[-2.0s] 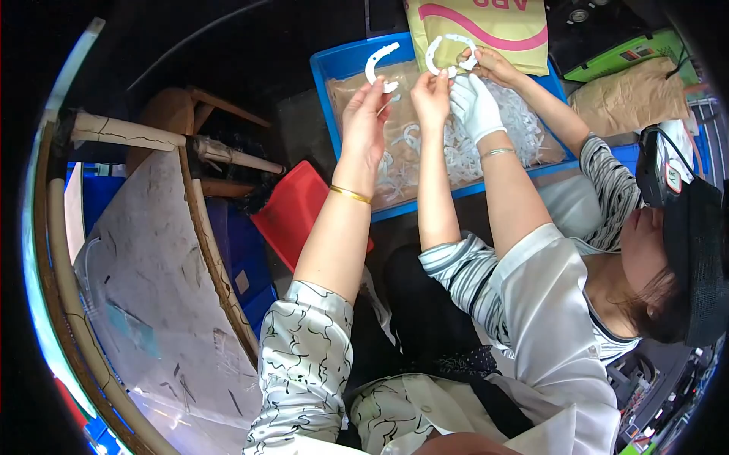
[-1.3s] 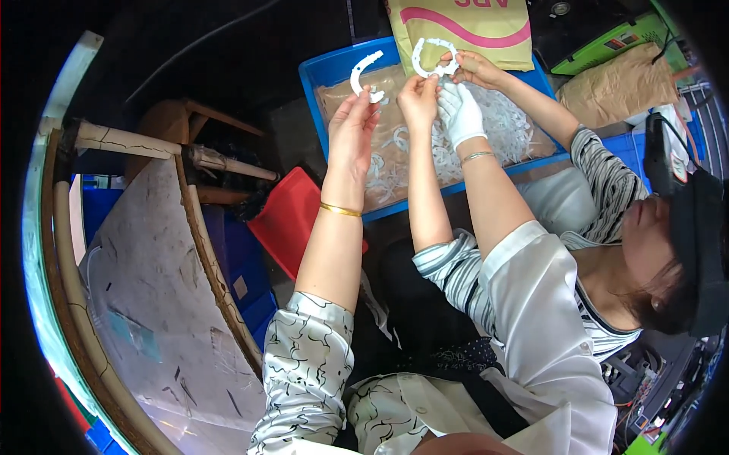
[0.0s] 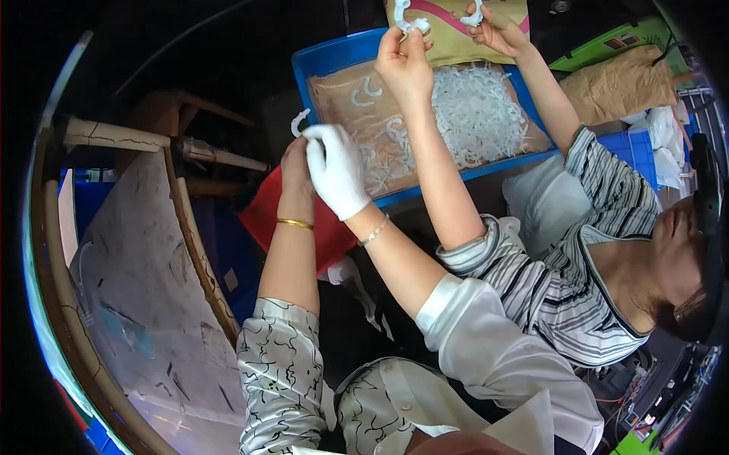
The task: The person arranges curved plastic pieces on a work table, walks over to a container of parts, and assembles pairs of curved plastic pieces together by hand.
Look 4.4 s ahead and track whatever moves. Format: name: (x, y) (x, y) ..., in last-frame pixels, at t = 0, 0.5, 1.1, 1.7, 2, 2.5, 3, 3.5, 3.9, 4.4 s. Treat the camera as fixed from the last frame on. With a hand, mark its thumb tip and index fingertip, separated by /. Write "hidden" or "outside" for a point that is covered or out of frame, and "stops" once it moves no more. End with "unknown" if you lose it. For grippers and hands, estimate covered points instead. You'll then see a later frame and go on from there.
white curved plastic piece: (296, 122) (317, 117) (309, 116) (281, 131) (298, 113) (290, 97) (291, 109) (251, 120) (260, 124) (271, 124)
white curved plastic piece: hidden hidden hidden hidden hidden (328, 93) (311, 116) (342, 75) (335, 75) (329, 91)
left hand: (315, 131)/(321, 130) (321, 130)/(323, 129) (319, 129)/(321, 129) (291, 142)/(292, 138) (300, 127)/(304, 124) (294, 108)/(304, 106) (281, 116)/(304, 118) (271, 118)/(284, 115) (280, 118)/(296, 104) (290, 122)/(303, 103)
right hand: (323, 138)/(321, 130) (351, 149)/(351, 142) (355, 142)/(356, 136) (386, 135)/(393, 129) (392, 130)/(398, 128) (348, 98)/(338, 83) (329, 153)/(306, 97) (346, 99)/(342, 103) (339, 90)/(332, 104) (334, 107)/(330, 113)

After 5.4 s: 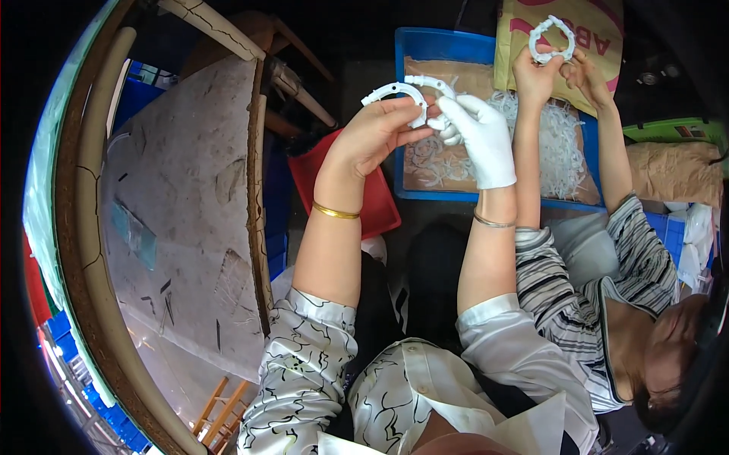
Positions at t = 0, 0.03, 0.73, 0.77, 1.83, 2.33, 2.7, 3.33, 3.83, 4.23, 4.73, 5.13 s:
white curved plastic piece: (399, 89) (398, 90) (411, 109) (411, 109) (362, 77) (340, 120) (366, 112) (377, 116) (334, 115) (335, 113) (341, 113) (344, 115)
white curved plastic piece: (441, 86) (444, 85) (426, 107) (427, 107) (364, 68) (344, 114) (372, 108) (389, 109) (339, 104) (341, 103) (346, 103) (350, 106)
white curved plastic piece: hidden hidden hidden hidden hidden hidden (451, 108) (430, 75) (367, 71) (373, 74) (378, 75) (390, 90)
white curved plastic piece: hidden hidden hidden hidden hidden hidden (461, 117) (444, 68) (450, 68) (442, 70) (449, 80) (454, 89)
left hand: (420, 104)/(434, 104) (422, 105)/(434, 106) (423, 118)/(432, 129) (423, 117)/(432, 129) (387, 66)/(401, 75) (366, 111)/(367, 115) (391, 110)/(389, 111) (416, 124)/(411, 99) (372, 95)/(378, 84) (377, 96)/(381, 86) (382, 97)/(388, 88) (390, 107)/(396, 97)
right hand: (443, 103)/(437, 108) (444, 102)/(438, 106) (437, 117)/(428, 113) (437, 117)/(428, 113) (428, 130)/(432, 130) (445, 152)/(451, 151) (444, 120)/(446, 122) (438, 87)/(419, 83) (448, 87)/(434, 75) (442, 90)/(430, 83) (446, 88)/(428, 74) (431, 86)/(419, 69)

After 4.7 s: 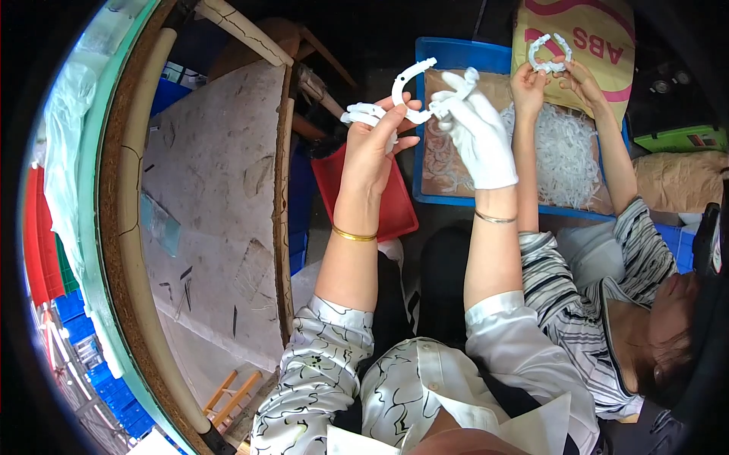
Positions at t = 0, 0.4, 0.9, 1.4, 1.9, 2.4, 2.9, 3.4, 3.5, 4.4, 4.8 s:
white curved plastic piece: (364, 118) (367, 120) (324, 124) (318, 128) (368, 123) (414, 115) (434, 100) (420, 104) (452, 102) (407, 94) (419, 97)
white curved plastic piece: (369, 109) (372, 112) (329, 116) (326, 117) (376, 114) (424, 110) (443, 96) (426, 98) (460, 97) hidden hidden
white curved plastic piece: (399, 84) (409, 99) (369, 83) (448, 77) (437, 120) (461, 107) (466, 79) (453, 78) (489, 78) (438, 101) (444, 94)
white curved plastic piece: (464, 90) (468, 99) hidden hidden hidden (470, 108) (507, 77) (557, 84) (588, 94) (477, 125) hidden
left hand: (402, 105)/(407, 96) (409, 114)/(415, 105) (365, 108)/(364, 100) (369, 111)/(360, 98) (415, 110)/(414, 107) (456, 122)/(453, 119) (474, 107)/(474, 106) (460, 100)/(460, 97) (490, 101)/(489, 98) (424, 80)/(445, 83) (444, 86)/(463, 88)
right hand: (461, 98)/(445, 84) (446, 96)/(436, 80) (379, 96)/(368, 89) (430, 81)/(425, 73) (436, 129)/(434, 118) (477, 110)/(458, 99) (484, 85)/(480, 79) (536, 81)/(533, 77) (561, 86)/(557, 82) (474, 132)/(479, 131) (447, 108)/(451, 104)

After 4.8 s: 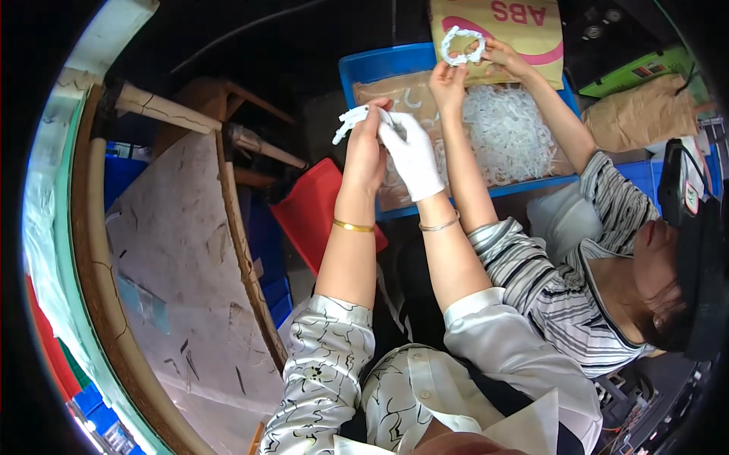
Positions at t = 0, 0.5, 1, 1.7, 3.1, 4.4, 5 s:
white curved plastic piece: (350, 122) (367, 115) (363, 101) (365, 104) (385, 98) (383, 111) (387, 115)
white curved plastic piece: (374, 111) (395, 104) (404, 87) (406, 87) (419, 85) (407, 100) (412, 109)
left hand: (371, 104)/(390, 99) (398, 110)/(409, 115) (395, 98)/(408, 100) (392, 100)/(408, 98) (407, 99)/(425, 87) (402, 97)/(417, 91) (408, 105)/(423, 101)
right hand: (380, 124)/(383, 118) (403, 120)/(401, 111) (413, 112)/(409, 105) (412, 116)/(413, 105) (437, 116)/(432, 101) (432, 142)/(434, 128) (417, 148)/(423, 128)

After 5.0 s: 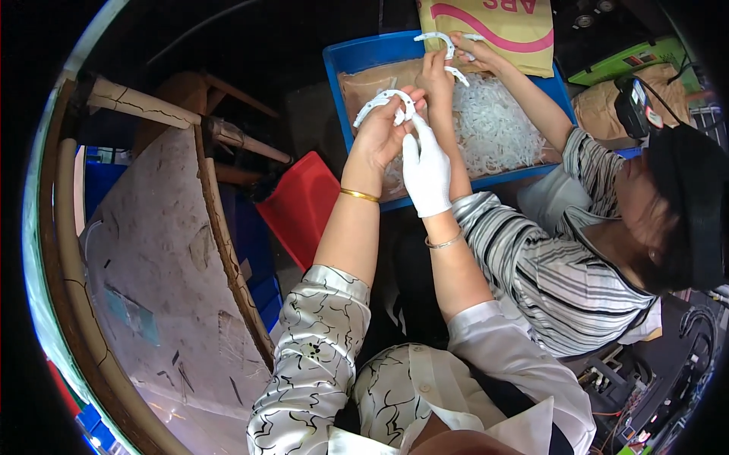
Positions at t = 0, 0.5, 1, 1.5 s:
right hand: (408, 137)/(413, 116) (405, 143)/(411, 121) (401, 141)/(415, 121) (412, 108)/(403, 111)

